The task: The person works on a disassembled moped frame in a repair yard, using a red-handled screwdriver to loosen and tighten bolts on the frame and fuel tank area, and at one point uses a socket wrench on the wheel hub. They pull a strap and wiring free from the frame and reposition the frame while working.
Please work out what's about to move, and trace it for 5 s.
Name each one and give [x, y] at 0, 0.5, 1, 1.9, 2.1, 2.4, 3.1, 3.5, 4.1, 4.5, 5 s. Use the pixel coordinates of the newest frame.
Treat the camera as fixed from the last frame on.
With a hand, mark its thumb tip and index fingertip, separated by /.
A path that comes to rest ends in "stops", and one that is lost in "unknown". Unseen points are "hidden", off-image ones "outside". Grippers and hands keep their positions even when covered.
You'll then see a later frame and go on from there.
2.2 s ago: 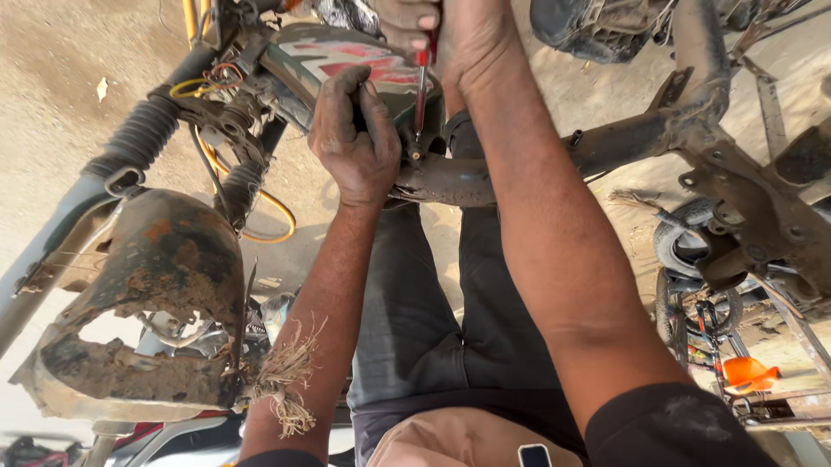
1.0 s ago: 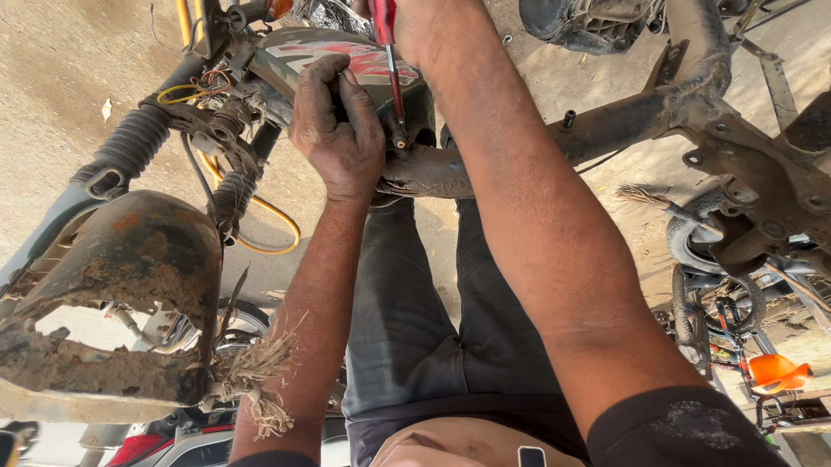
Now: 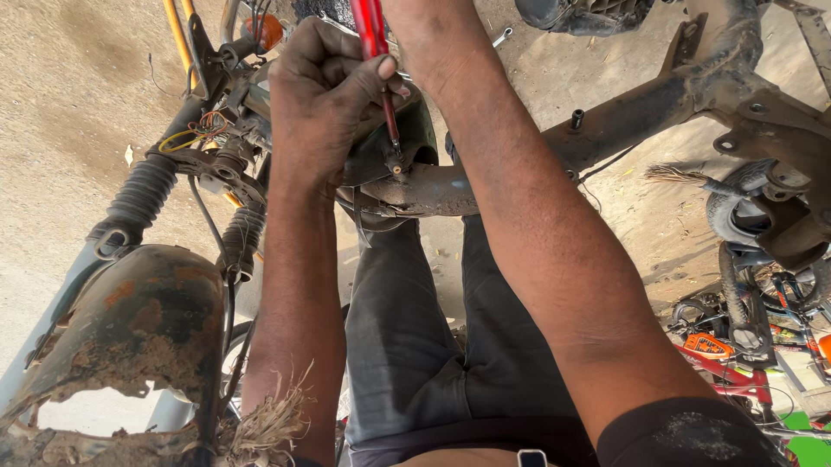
red-handled screwdriver: [377, 52] [362, 50] [361, 39] [362, 48] [357, 49] [358, 53] [359, 60] [360, 63] [366, 72] [378, 97] [352, 74]
rusty moped frame with green fuel tank: [435, 191] [435, 191] [435, 191] [435, 191] [435, 191] [430, 191] [426, 198] [426, 199] [431, 199] [430, 200] [422, 203]
left hand: [392, 58]/[369, 52] [393, 30]/[358, 4] [391, 30]/[370, 4] [389, 42]/[366, 44] [379, 47]/[386, 48] [386, 75]/[366, 71] [379, 107]/[384, 108] [384, 108]/[379, 119] [381, 109]/[386, 109] [393, 110]/[379, 126] [383, 110]/[377, 125]
right hand: outside/[368, 9] outside/[361, 7] outside/[364, 5] outside/[340, 14] outside/[337, 20] outside/[324, 15] outside/[326, 29] outside/[327, 9] [350, 17]/[342, 30] [342, 7]/[338, 20] outside/[318, 29]

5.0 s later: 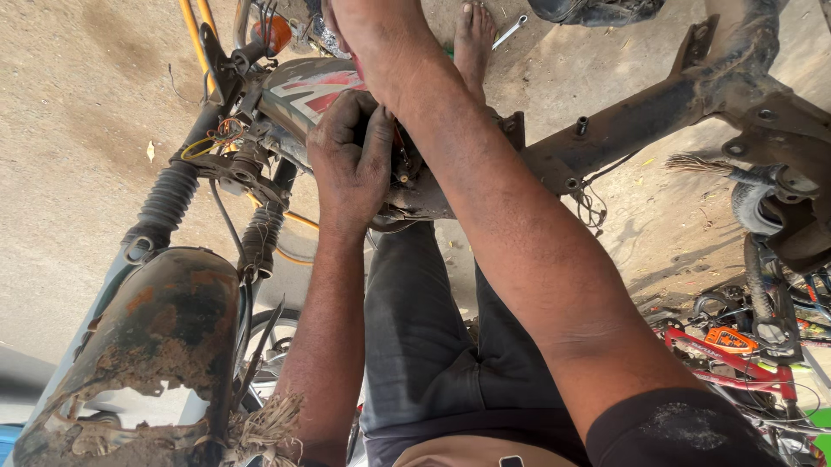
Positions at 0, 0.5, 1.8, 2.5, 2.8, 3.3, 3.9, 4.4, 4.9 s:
red-handled screwdriver: [358, 67] [374, 67] [370, 69] [390, 66] [390, 65] [379, 71] [376, 76] [381, 76] [367, 89]
left hand: [389, 105]/[384, 120] [404, 108]/[379, 124] [374, 111]/[376, 111] [343, 118]/[356, 112] [345, 114]/[357, 113] [345, 121]/[357, 116] [424, 194]/[381, 107] [398, 179]/[358, 105] [357, 146]/[343, 115]
right hand: outside/[324, 23] outside/[337, 25] outside/[332, 20] outside/[362, 20] outside/[366, 10] outside/[339, 19] outside/[343, 30] outside/[346, 36] [339, 18]/[338, 56]

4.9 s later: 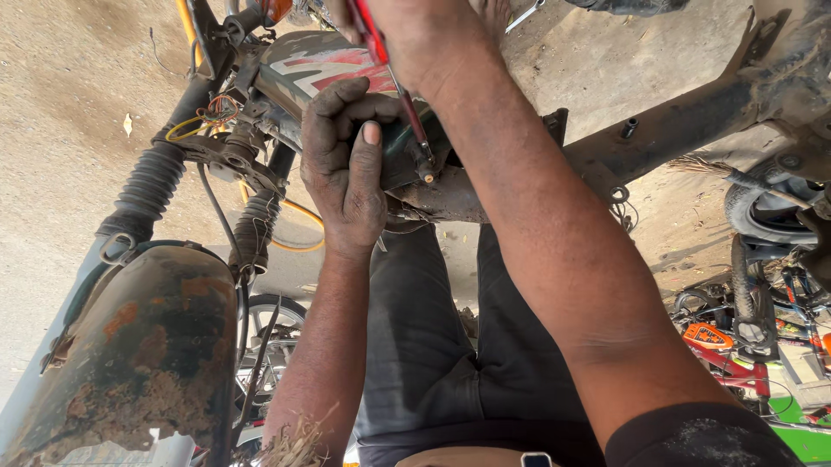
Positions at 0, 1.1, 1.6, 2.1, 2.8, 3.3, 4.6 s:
red-handled screwdriver: [383, 58] [405, 63] [396, 55] [410, 115] [418, 63] [621, 59] [703, 218]
rusty moped frame with green fuel tank: [454, 196] [459, 199] [457, 200] [451, 200] [464, 200] [484, 200] [478, 193]
left hand: [372, 125]/[357, 86] [363, 120]/[368, 102] [364, 115]/[368, 99] [366, 114]/[369, 101] [398, 133]/[395, 117] [437, 175]/[435, 142] [420, 135]/[423, 102]
right hand: outside/[351, 16] outside outside/[360, 10] outside/[335, 6] outside outside/[722, 29] [744, 244]/[738, 212]

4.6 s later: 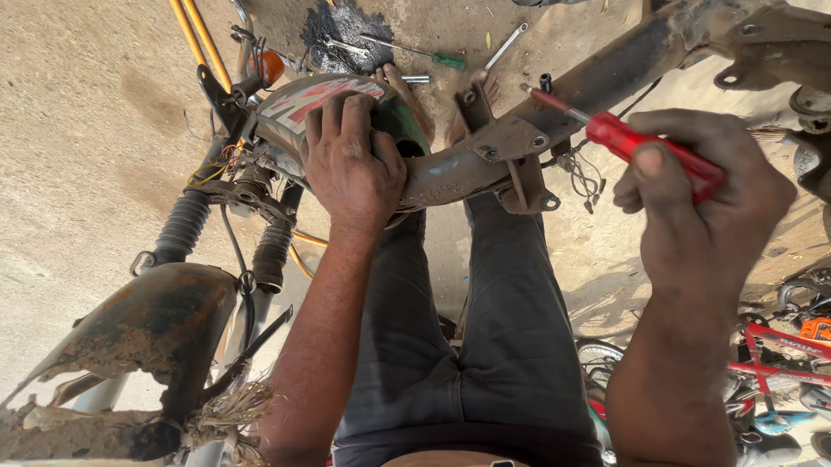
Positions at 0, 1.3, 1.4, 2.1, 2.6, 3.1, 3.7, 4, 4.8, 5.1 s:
red-handled screwdriver: [621, 136] [417, 237] [417, 238] [422, 242] [418, 242] [434, 250] [420, 250] [437, 252] [434, 255] [426, 260]
rusty moped frame with green fuel tank: [441, 176] [359, 139] [354, 137] [415, 161] [423, 176] [418, 180] stops
right hand: [659, 148]/[660, 124] [420, 252]/[415, 241] [420, 252]/[414, 242] [432, 249]/[416, 254] [424, 245]/[439, 278] [420, 249]/[442, 268] [420, 259]/[434, 281] [425, 258]/[447, 261] [428, 263]/[438, 257] [430, 270]/[421, 283]

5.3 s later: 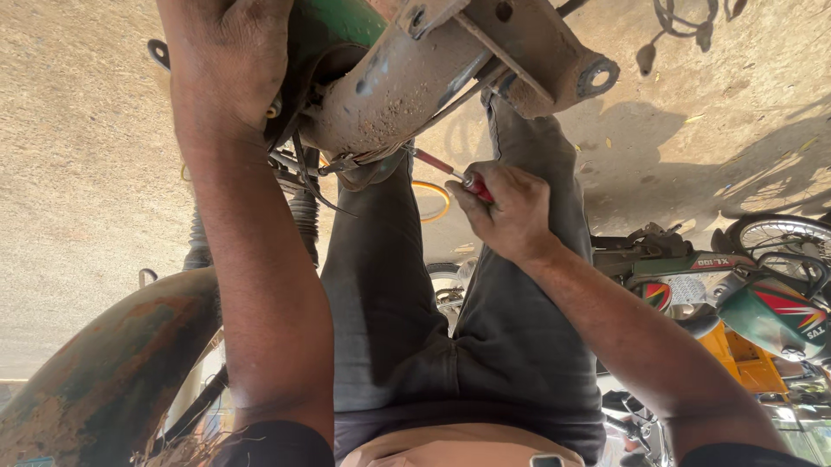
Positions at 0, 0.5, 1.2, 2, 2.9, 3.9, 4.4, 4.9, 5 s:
red-handled screwdriver: [465, 180] [454, 190] [452, 180] [447, 174] [429, 177] [431, 187] [435, 191] [437, 191] [438, 179]
rusty moped frame with green fuel tank: [387, 97] [390, 95] [382, 93] [369, 79] [337, 65] [341, 67] [337, 68] [331, 73] [330, 72]
right hand: [445, 203]/[463, 195] [448, 211]/[450, 214] [453, 190]/[452, 176] [454, 191]/[444, 169] [428, 192]/[423, 162] [435, 201]/[417, 164] [440, 205]/[415, 165] [447, 199]/[423, 171] [439, 197]/[424, 168]

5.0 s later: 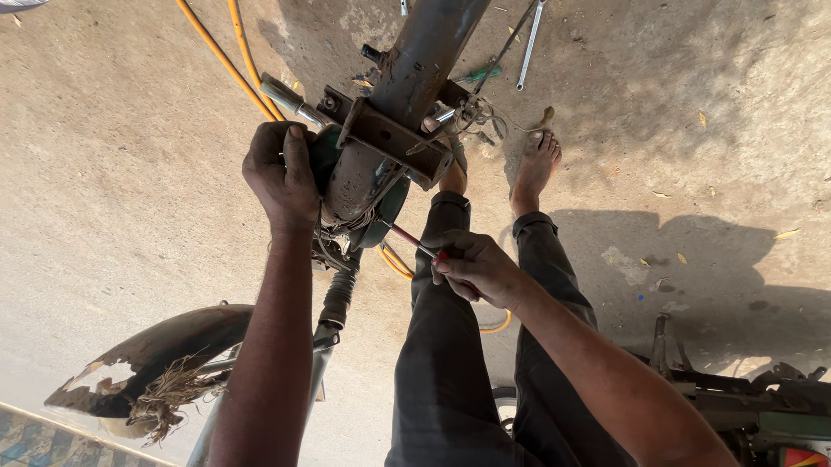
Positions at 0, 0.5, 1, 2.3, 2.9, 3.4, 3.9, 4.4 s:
red-handled screwdriver: [438, 256] [434, 265] [434, 271] [439, 262] [438, 269] [444, 259] [435, 237] [401, 231]
right hand: [438, 270]/[427, 246] [428, 267]/[422, 244] [434, 279]/[422, 257] [444, 269]/[430, 242] [443, 271]/[430, 253] [446, 265]/[435, 241] [431, 241]/[439, 234] [384, 223]/[390, 214]

